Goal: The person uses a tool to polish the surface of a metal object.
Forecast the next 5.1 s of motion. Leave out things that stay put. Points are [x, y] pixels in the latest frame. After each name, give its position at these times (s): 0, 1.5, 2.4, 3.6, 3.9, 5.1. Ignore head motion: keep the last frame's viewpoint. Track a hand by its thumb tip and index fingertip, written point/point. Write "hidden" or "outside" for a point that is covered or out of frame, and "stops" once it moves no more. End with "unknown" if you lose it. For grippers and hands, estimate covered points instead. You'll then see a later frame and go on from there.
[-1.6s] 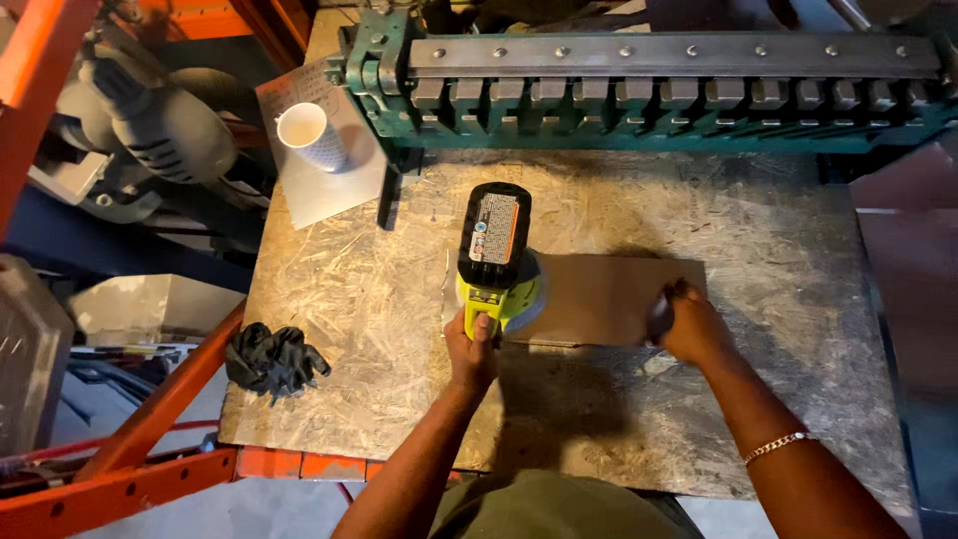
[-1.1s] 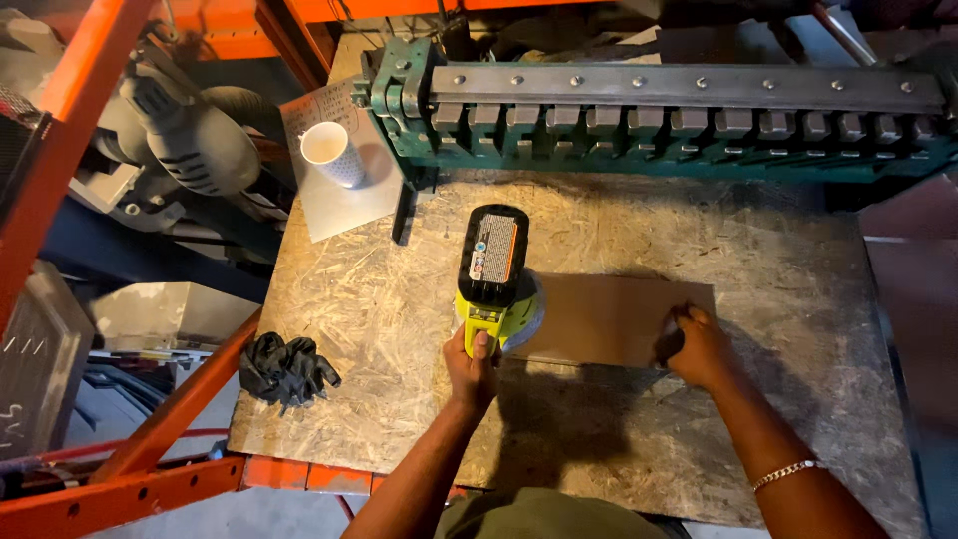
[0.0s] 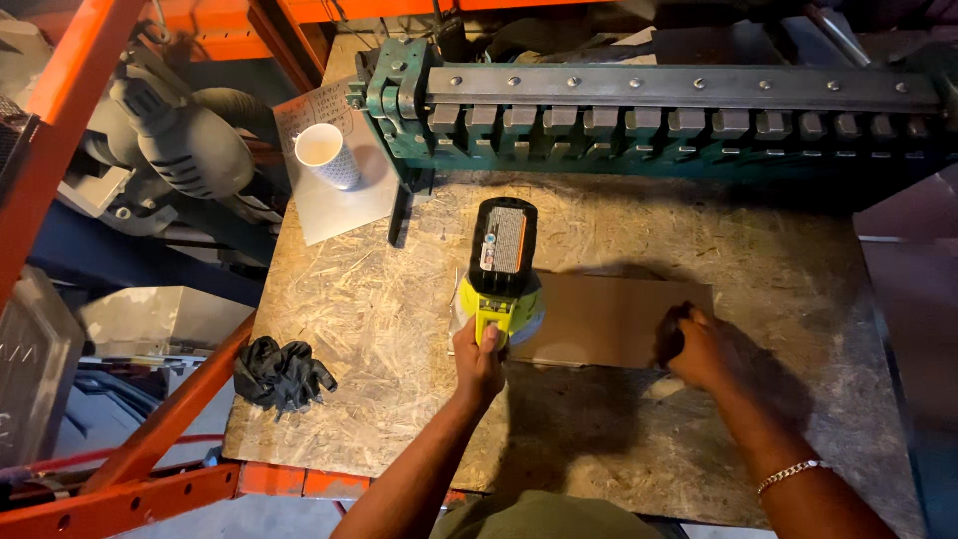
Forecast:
yellow-green cordless polisher: [501, 280] [500, 286] [491, 296] [506, 299] [478, 288] [529, 280]
left hand: [493, 325]/[502, 339] [493, 330]/[502, 348] [478, 348]/[488, 354] [495, 351]/[505, 364] [471, 336]/[484, 351] [519, 327]/[520, 334]
right hand: [671, 363]/[672, 332] [671, 363]/[672, 337] [670, 362]/[673, 337] [678, 359]/[679, 328] [663, 362]/[673, 319] [657, 350]/[667, 325]

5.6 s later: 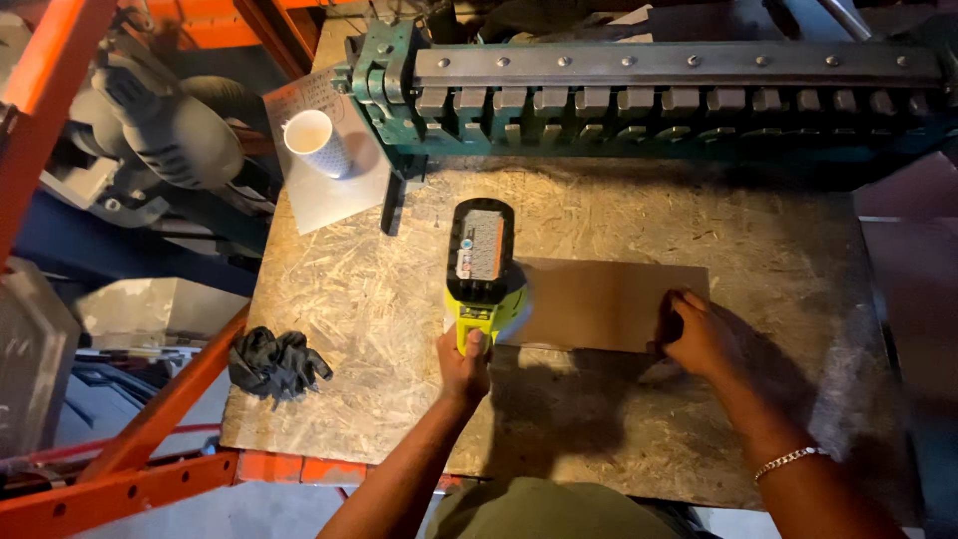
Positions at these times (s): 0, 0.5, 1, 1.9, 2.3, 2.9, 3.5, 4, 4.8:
yellow-green cordless polisher: [484, 277] [555, 261] [516, 269] [542, 267] [573, 281] [623, 280] [718, 286] [717, 281] [625, 273]
left hand: [476, 328]/[482, 346] [544, 309]/[546, 321] [508, 325]/[509, 327] [561, 323]/[539, 302] [496, 312]/[496, 270] [478, 306]/[484, 280] [479, 314]/[486, 278] [477, 320]/[485, 275] [475, 321]/[485, 277]
right hand: [661, 348]/[671, 298] [650, 344]/[677, 298] [684, 353]/[687, 335] [650, 320]/[666, 330] [580, 315]/[577, 343] [640, 309]/[642, 331] [670, 330]/[682, 337] [692, 340]/[688, 323] [594, 342]/[612, 333]

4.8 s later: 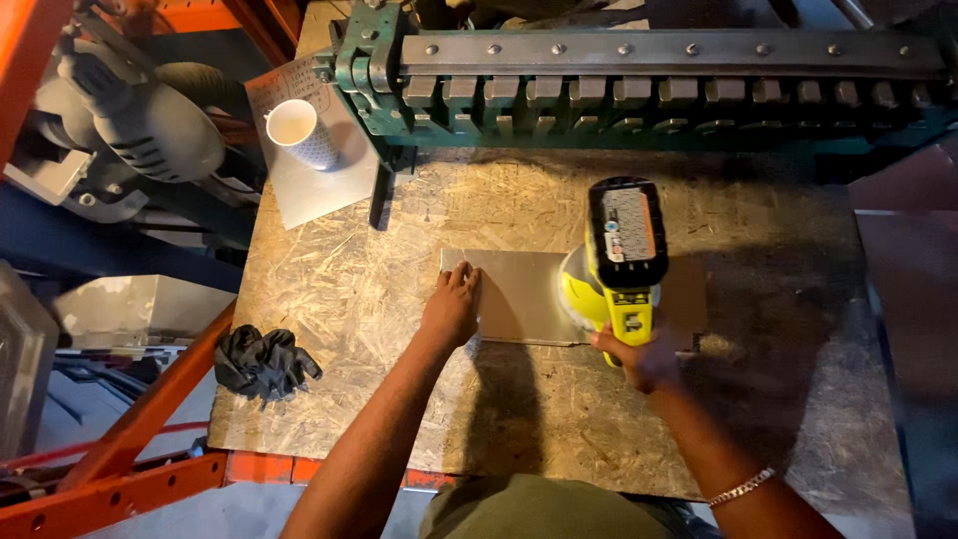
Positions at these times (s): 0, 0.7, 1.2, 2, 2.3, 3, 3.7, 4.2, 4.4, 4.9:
yellow-green cordless polisher: [618, 268] [583, 268] [584, 277] [639, 274] [666, 282] [617, 279] [649, 284] [660, 278] [605, 269] [561, 269]
right hand: [586, 338]/[604, 330] [557, 339]/[575, 344] [590, 341]/[591, 332] [612, 322]/[637, 334] [646, 313]/[650, 348] [625, 324]/[621, 336] [639, 337]/[644, 340] [638, 326]/[637, 352] [590, 310]/[603, 338] [542, 308]/[578, 303]

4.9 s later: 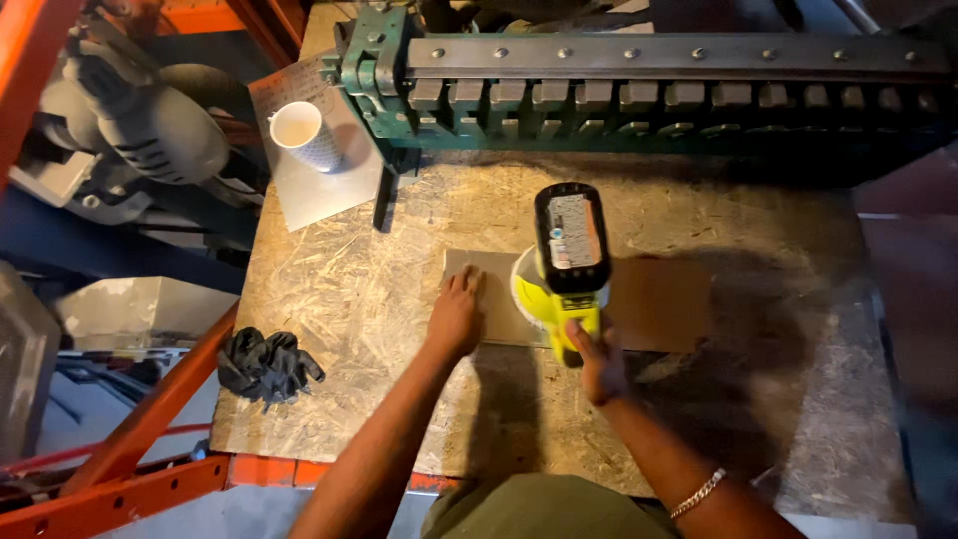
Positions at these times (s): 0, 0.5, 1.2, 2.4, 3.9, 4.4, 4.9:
yellow-green cordless polisher: [564, 271] [564, 265] [545, 271] [514, 261] [470, 307] [495, 268] [537, 249]
left hand: [480, 317]/[479, 276] [568, 316]/[563, 322] [542, 322]/[542, 330] [510, 308]/[514, 319] [466, 365]/[471, 376] [500, 316]/[500, 325] [548, 296]/[545, 309]
right hand: [545, 310]/[581, 305] [641, 342]/[652, 292] [635, 341]/[661, 290] [655, 345]/[664, 292] [657, 351]/[667, 299] [657, 347]/[665, 292] [651, 343]/[666, 288]

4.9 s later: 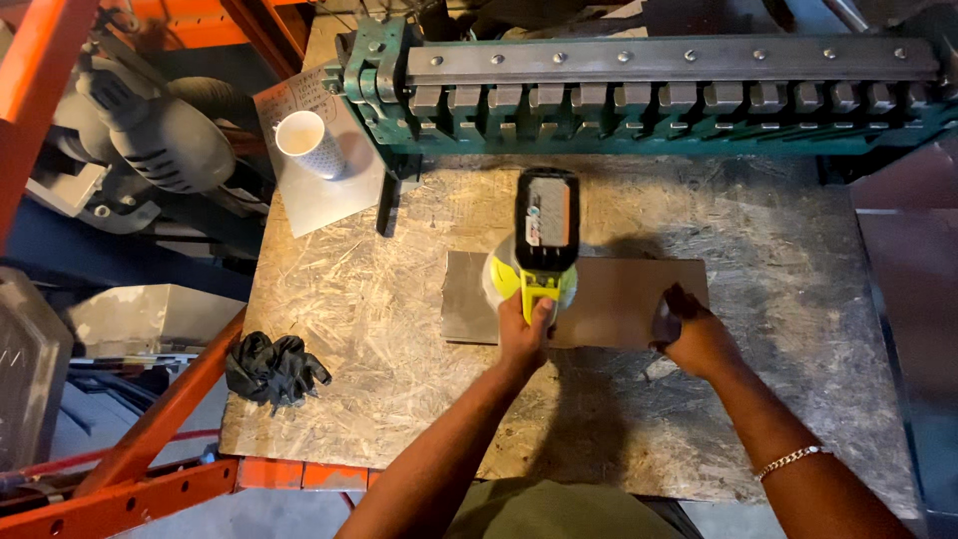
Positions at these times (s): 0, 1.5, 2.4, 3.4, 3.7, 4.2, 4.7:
yellow-green cordless polisher: [539, 252] [574, 265] [496, 273] [604, 284] [621, 271] [488, 267] [559, 266]
left hand: [550, 297]/[547, 310] [585, 313]/[582, 328] [484, 320]/[492, 323] [600, 327]/[594, 341] [625, 317]/[612, 338] [498, 303]/[508, 322] [570, 315]/[582, 328]
right hand: [653, 343]/[668, 288] [653, 345]/[665, 289] [656, 348]/[665, 293] [677, 330]/[667, 291] [693, 336]/[675, 291] [683, 332]/[665, 292] [645, 304]/[641, 292]

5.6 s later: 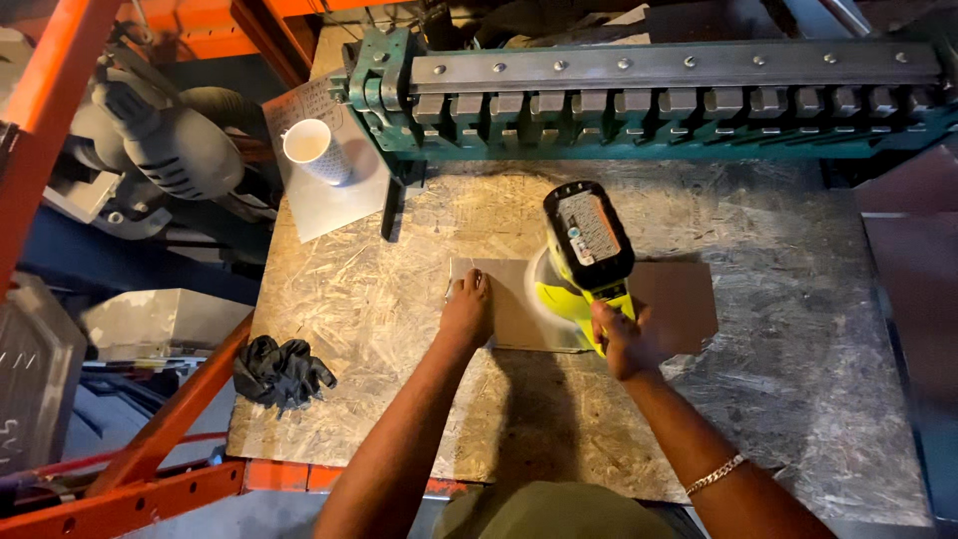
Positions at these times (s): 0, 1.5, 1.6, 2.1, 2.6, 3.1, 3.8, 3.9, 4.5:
yellow-green cordless polisher: [581, 268] [598, 276] [577, 278] [613, 285] [715, 280] [626, 283] [580, 290] [587, 289] [697, 291]
left hand: [479, 307]/[485, 278] [479, 324]/[484, 281] [474, 322]/[482, 282] [475, 308]/[486, 282] [478, 329]/[481, 283] stops
right hand: [590, 295]/[597, 333] [607, 311]/[620, 329] [587, 312]/[596, 345] [631, 317]/[636, 343] [721, 309]/[708, 330] [636, 318]/[640, 333] [595, 325]/[608, 350] [611, 324]/[627, 330] [706, 328]/[700, 342]

